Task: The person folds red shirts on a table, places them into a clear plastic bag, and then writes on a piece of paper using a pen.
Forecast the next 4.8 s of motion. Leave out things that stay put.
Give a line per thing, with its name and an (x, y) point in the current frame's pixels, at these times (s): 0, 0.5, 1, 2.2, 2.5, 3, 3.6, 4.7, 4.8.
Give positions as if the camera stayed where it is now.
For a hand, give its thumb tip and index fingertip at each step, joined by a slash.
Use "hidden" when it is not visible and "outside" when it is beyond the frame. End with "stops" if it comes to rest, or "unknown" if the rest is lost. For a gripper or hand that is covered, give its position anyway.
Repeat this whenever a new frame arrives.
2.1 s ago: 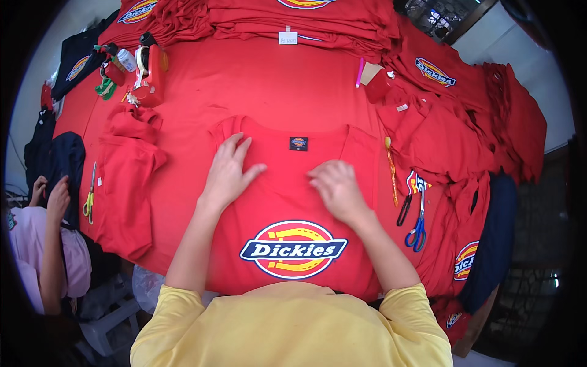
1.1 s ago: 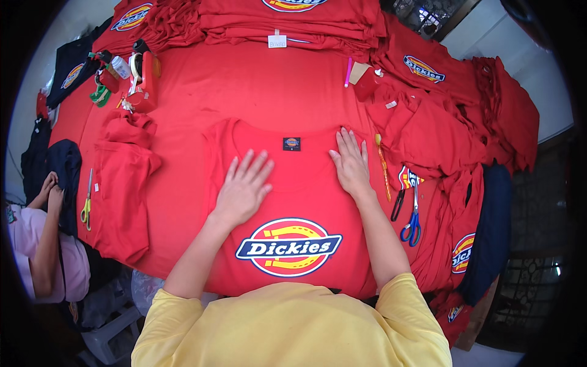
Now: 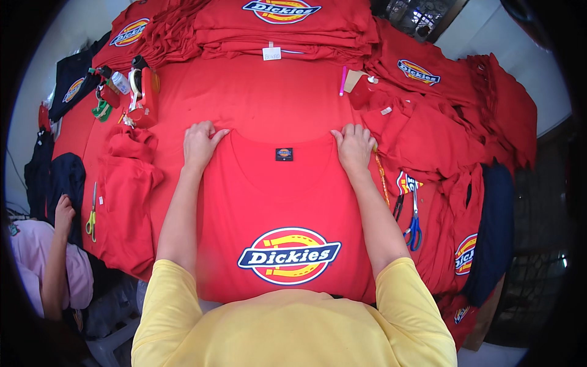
red Dickies tank top: (287, 234) (288, 232) (285, 237) (275, 314) (269, 336) (224, 65) (284, 11) stops
left hand: (223, 132)/(211, 133) (177, 243)/(173, 249) (189, 279)/(186, 286) (81, 343)/(72, 311) (102, 366)/(76, 339) (49, 63)/(52, 63) (119, 84)/(108, 71) (221, 211)/(219, 197) (248, 225)/(249, 215)
right hand: (335, 132)/(347, 132) (379, 251)/(383, 252) (381, 267)/(387, 268) (485, 281)/(489, 273) (497, 297)/(501, 299) outside (211, 92)/(213, 86) (460, 224)/(463, 225) (473, 234)/(469, 237)

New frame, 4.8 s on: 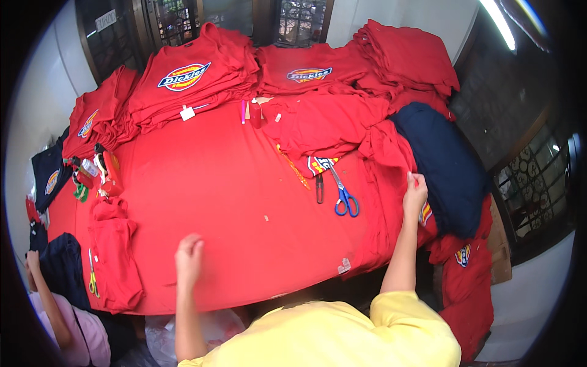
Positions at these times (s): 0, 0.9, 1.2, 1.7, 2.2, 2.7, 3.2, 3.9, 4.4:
red Dickies tank top: (404, 197) (241, 297) (224, 325) (276, 320) (272, 318) (262, 297) (186, 223) (187, 219) (198, 216)
left hand: (204, 242)/(204, 237) (157, 295)/(160, 276) (204, 355)/(202, 334) (214, 341)/(207, 334) (197, 338)/(205, 328) (165, 337)/(166, 323) (130, 214)/(137, 204) (168, 191)/(163, 193) (167, 190)/(168, 196)
right hand: (411, 176)/(411, 180) (258, 293)/(261, 277) (256, 310)/(247, 297) (345, 279)/(329, 276) (355, 251)/(342, 260) (362, 251)/(343, 253) (306, 144)/(275, 149) (251, 159)/(256, 156) (246, 158)/(253, 161)

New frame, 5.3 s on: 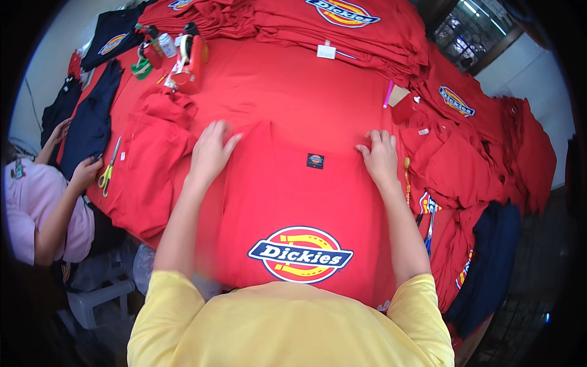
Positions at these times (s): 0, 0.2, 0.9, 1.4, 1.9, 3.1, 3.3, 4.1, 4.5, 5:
red Dickies tank top: (301, 234) (298, 233) (304, 235) (307, 241) (300, 242) (304, 233) (308, 241) (298, 178) stops
left hand: (241, 137)/(227, 137) (233, 238)/(217, 239) (227, 231)/(221, 230) (252, 268)/(246, 256) (240, 244)/(235, 228) (285, 263)/(280, 255) (209, 252)/(204, 240) (209, 243)/(202, 216) (195, 238)/(197, 231) (187, 230)/(182, 224)
right hand: (360, 142)/(367, 140) (289, 146)/(290, 142) (263, 246)/(247, 231) (366, 255)/(371, 249) (344, 251)/(341, 246) (327, 273)/(328, 264) (381, 269)/(379, 265) (379, 260)/(382, 244) (361, 263)/(370, 256) (379, 273)/(381, 263)

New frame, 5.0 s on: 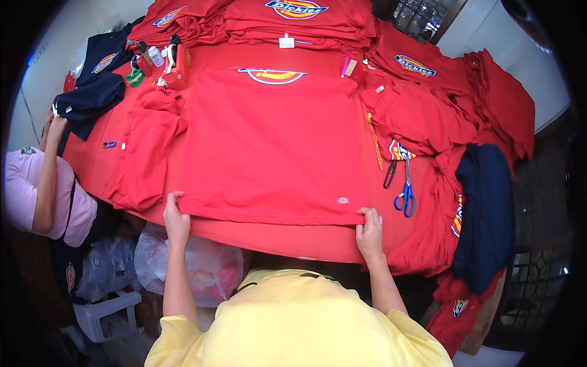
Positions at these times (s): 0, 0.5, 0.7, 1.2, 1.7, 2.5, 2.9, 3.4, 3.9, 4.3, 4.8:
red Dickies tank top: (273, 147) (267, 160) (264, 170) (264, 172) (253, 152) (254, 172) (251, 154) (258, 153) (263, 80) stops
left hand: (180, 204)/(175, 198) (161, 219)/(156, 210) (155, 230)/(153, 219) (169, 247)/(170, 237) (98, 136)/(96, 114) (212, 243)/(220, 236) (193, 221)/(192, 213) (107, 112)/(108, 105) (168, 115)/(166, 107) (208, 141)/(203, 128) (211, 149)/(204, 135)
right hand: (366, 225)/(364, 213) (361, 249)/(358, 239) (373, 249)/(370, 240) (381, 246)/(377, 239) (444, 118)/(438, 94) (327, 218)/(322, 212) (344, 180)/(347, 179) (412, 75)/(405, 72) (359, 121)/(355, 122) (347, 167)/(346, 162) (383, 56)/(386, 46)

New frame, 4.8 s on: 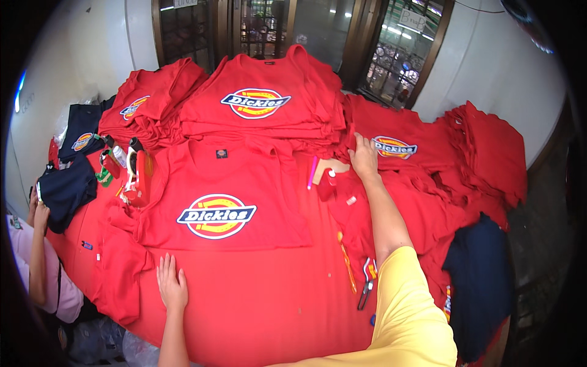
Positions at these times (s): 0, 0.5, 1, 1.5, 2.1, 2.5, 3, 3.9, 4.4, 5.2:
red Dickies tank top: (431, 307) (431, 307) (431, 307) (431, 307) (431, 307) (431, 307) (431, 307) (445, 323) outside outside
right hand: (355, 148)/(357, 135) (351, 147)/(353, 140) (354, 146)/(356, 141) (346, 147)/(348, 143) (348, 156)/(346, 153) (351, 150)/(351, 146) (373, 225)/(370, 211) (421, 366)/(425, 362) outside outside

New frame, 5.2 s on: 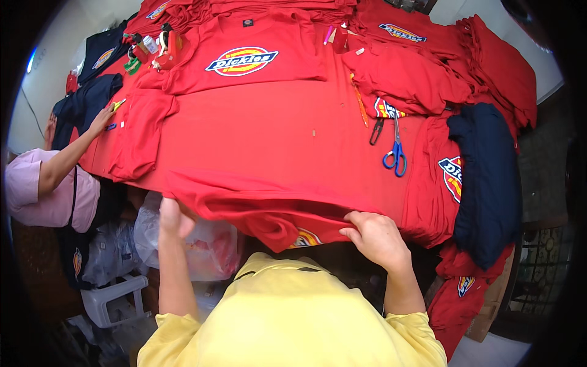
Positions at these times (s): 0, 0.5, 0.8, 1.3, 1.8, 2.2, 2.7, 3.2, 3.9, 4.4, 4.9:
red Dickies tank top: (271, 213) (254, 258) (260, 258) (248, 252) (246, 180) (272, 173) (271, 166) (270, 166) (255, 144) (251, 150) (258, 168)
left hand: (169, 178)/(186, 170) (210, 293)/(257, 274) (199, 291)/(213, 265) (179, 278)/(183, 256) (120, 175)/(123, 162) (206, 111)/(220, 113) (212, 90)/(221, 96) (211, 91)/(222, 96) (259, 151)/(271, 144) (262, 179)/(273, 150) (205, 200)/(199, 193)
right hand: (343, 233)/(352, 225) (348, 212)/(348, 206) (363, 246)/(315, 236) (343, 248)/(325, 241) (429, 163)/(419, 142) (351, 118)/(336, 117) (341, 89)/(324, 95) (356, 98)/(339, 98) (262, 173)/(264, 158) (268, 189)/(266, 164) (337, 211)/(349, 199)

